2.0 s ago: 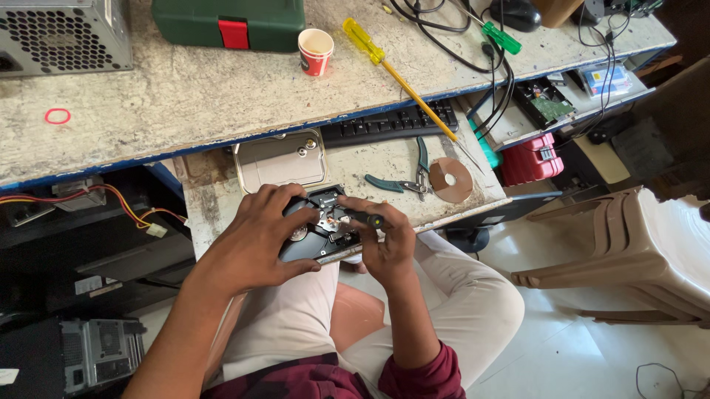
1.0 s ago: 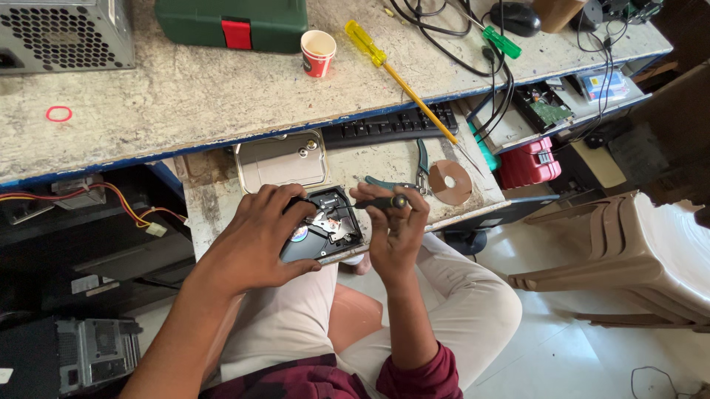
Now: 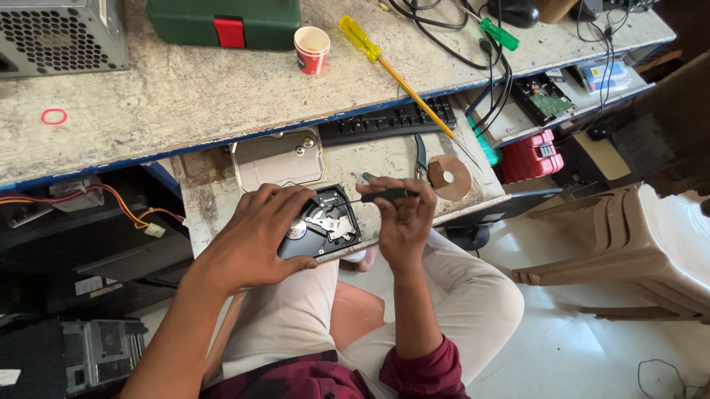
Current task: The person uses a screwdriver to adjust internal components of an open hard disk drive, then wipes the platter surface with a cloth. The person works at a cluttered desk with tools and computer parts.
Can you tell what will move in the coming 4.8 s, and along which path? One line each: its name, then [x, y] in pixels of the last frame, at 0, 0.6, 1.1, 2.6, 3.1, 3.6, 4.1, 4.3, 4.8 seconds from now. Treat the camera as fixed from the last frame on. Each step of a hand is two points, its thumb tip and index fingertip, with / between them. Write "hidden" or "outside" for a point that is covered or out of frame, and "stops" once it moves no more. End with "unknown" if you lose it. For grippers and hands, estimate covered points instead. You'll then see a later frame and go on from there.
dark green and black precision screwdriver: [379, 196] [361, 158] [387, 185] [396, 207] [397, 208] [396, 208] [396, 207] [393, 208] [361, 215]
left hand: [311, 269]/[309, 192] [310, 273]/[308, 196] [309, 273]/[309, 200] [310, 273]/[313, 215] [310, 274]/[311, 228] [310, 274]/[317, 215] [310, 274]/[312, 211] [309, 275]/[310, 195] [308, 281]/[302, 187]
right hand: [380, 197]/[404, 179] [363, 164]/[370, 124] [388, 185]/[416, 152] [394, 207]/[422, 181] [394, 208]/[422, 183] [394, 207]/[423, 183] [393, 208]/[420, 183] [392, 208]/[424, 183] [358, 217]/[388, 193]

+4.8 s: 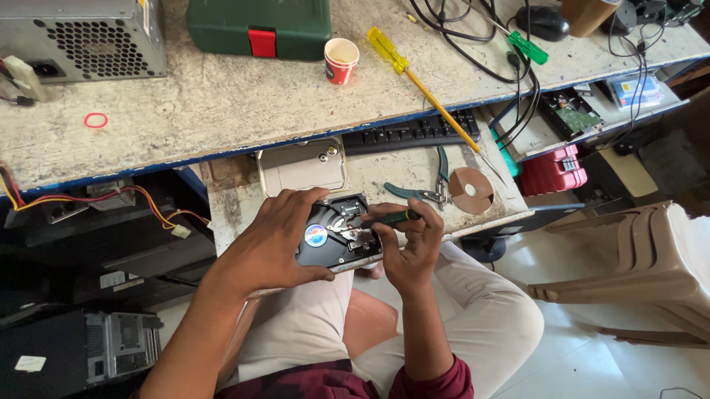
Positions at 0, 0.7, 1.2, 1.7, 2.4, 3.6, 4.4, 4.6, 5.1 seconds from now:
dark green and black precision screwdriver: [382, 221] [394, 216] [408, 214] [409, 216] [398, 244] [401, 225] [394, 227] [388, 230] [388, 234]
left hand: [327, 285]/[325, 191] [325, 281]/[328, 224] [327, 278]/[322, 211] [327, 280]/[319, 210] [336, 282]/[318, 212] [332, 287]/[321, 217] [332, 284]/[326, 203] [333, 285]/[329, 204] [332, 287]/[329, 212]
right hand: [378, 222]/[410, 200] [392, 219]/[428, 199] [410, 212]/[451, 194] [413, 214]/[457, 201] [422, 242]/[440, 230] [409, 226]/[439, 219] [400, 230]/[431, 216] [392, 232]/[419, 220] [391, 234]/[416, 223]

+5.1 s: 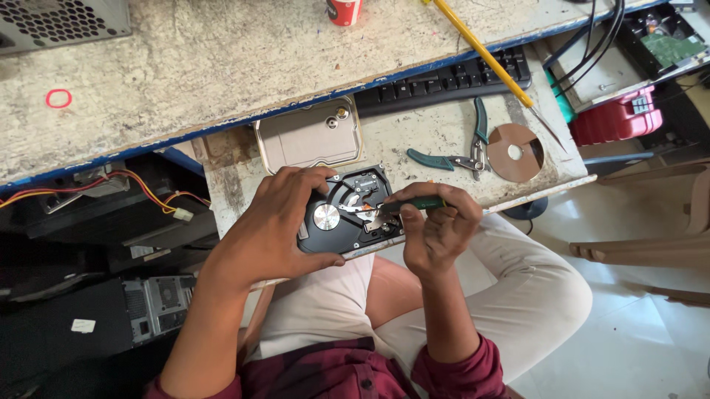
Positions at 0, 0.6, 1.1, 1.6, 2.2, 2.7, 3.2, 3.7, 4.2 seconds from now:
dark green and black precision screwdriver: [404, 205] [400, 204] [408, 203] [409, 202] [402, 205] [400, 209] [396, 217] [393, 214] [352, 228]
left hand: [336, 266]/[330, 179] [334, 269]/[329, 186] [332, 269]/[325, 191] [328, 271]/[321, 200] [329, 272]/[320, 202] [328, 273]/[321, 201] [329, 275]/[321, 201] [328, 271]/[320, 192] [284, 202]/[289, 168]
right hand: [408, 204]/[440, 191] [405, 204]/[440, 196] [416, 203]/[453, 190] [414, 200]/[450, 188] [410, 203]/[444, 189] [410, 207]/[447, 193] [404, 210]/[436, 187] [397, 213]/[430, 195] [356, 230]/[390, 227]

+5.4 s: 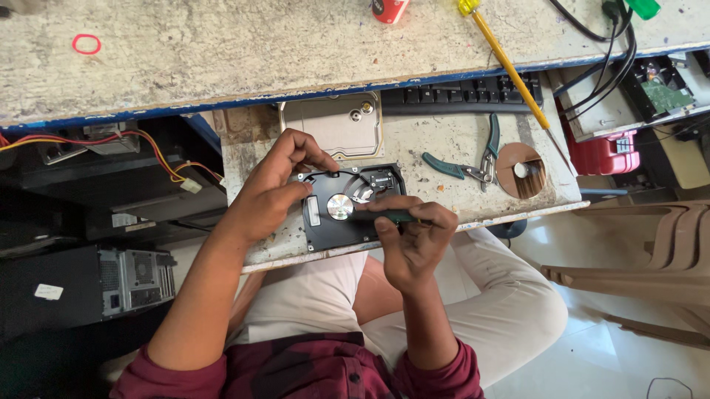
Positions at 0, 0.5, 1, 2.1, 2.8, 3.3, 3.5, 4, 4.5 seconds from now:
dark green and black precision screwdriver: [378, 215] [384, 211] [385, 222] [403, 219] [404, 221] [408, 222] [400, 222] [406, 224] [412, 220]
left hand: [307, 192]/[319, 157] [297, 147]/[317, 153] [291, 148]/[318, 154] [297, 152]/[319, 157] [302, 153]/[322, 158] stops
right hand: [382, 218]/[414, 210] [384, 215]/[423, 219] [385, 224]/[420, 223] [407, 219]/[444, 218] [406, 220]/[443, 222] [412, 221]/[446, 225] [403, 220]/[438, 223] [409, 221]/[445, 226] [415, 217]/[450, 225]

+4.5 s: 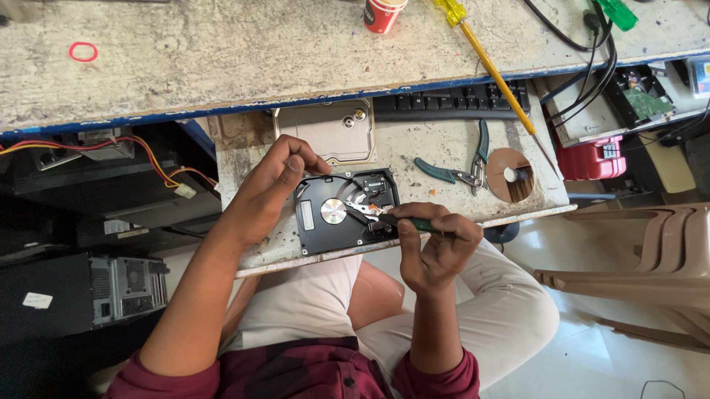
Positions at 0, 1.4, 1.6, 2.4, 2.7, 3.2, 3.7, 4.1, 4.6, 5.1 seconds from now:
dark green and black precision screwdriver: [403, 222] [403, 221] [403, 221] [403, 222] [404, 220] [404, 222] [405, 224] [403, 225] [403, 225] [501, 217]
left hand: [296, 160]/[315, 163] [298, 161]/[316, 164] [297, 161]/[317, 163] [300, 161]/[319, 166] [300, 162]/[319, 166] [300, 161]/[319, 166] [300, 162]/[319, 167] [299, 161]/[318, 167] [299, 160]/[320, 167] [329, 196]/[327, 179]
right hand: [405, 219]/[438, 225] [405, 218]/[438, 221] [405, 218]/[438, 221] [406, 217]/[439, 220] [407, 217]/[441, 222] [406, 217]/[440, 223] [408, 220]/[440, 225] [405, 220]/[437, 227] [405, 221]/[436, 226] [505, 216]/[546, 221]

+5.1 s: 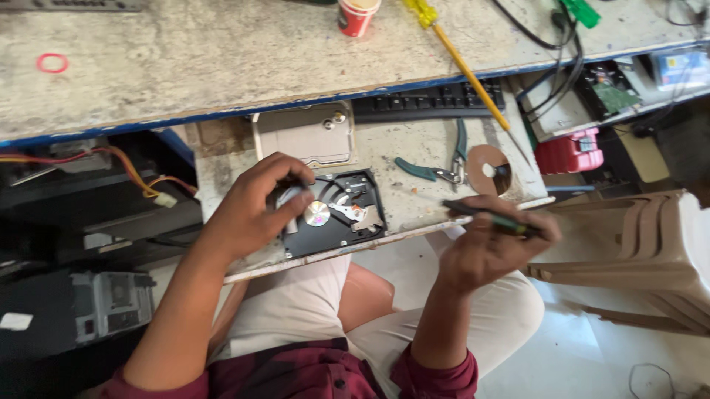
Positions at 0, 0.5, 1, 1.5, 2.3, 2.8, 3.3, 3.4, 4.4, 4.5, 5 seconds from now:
dark green and black precision screwdriver: [479, 213] [583, 246] [524, 211] [522, 200] [506, 162] [584, 215] [473, 238] [462, 236] [422, 277] [443, 288] [439, 214]
mirror-like hard drive platter: [488, 170] [488, 170] [489, 173] [484, 165] [480, 161] [535, 198] [405, 233] [393, 236] [303, 214] [299, 215] [308, 220]
long yellow screwdriver: [457, 59] [457, 59] [457, 59] [457, 59] [457, 59] [457, 59] [418, 81] stops
left hand: [310, 199]/[307, 183] [315, 215]/[312, 198] [306, 188]/[297, 183] [304, 187]/[295, 180] [301, 190]/[292, 183] [273, 170]/[278, 172] [352, 289]/[333, 186] [357, 297]/[341, 188] [227, 224]/[323, 174] [224, 210]/[342, 173] [237, 222]/[332, 163]
right hand: [483, 211]/[522, 215] [572, 215]/[585, 225] [478, 187]/[505, 178] [466, 186]/[515, 165] [468, 188]/[495, 138] [563, 194]/[570, 190] [442, 217]/[443, 212] [429, 219]/[429, 214] [416, 294]/[392, 249] [443, 314]/[421, 260] [426, 216]/[434, 205]

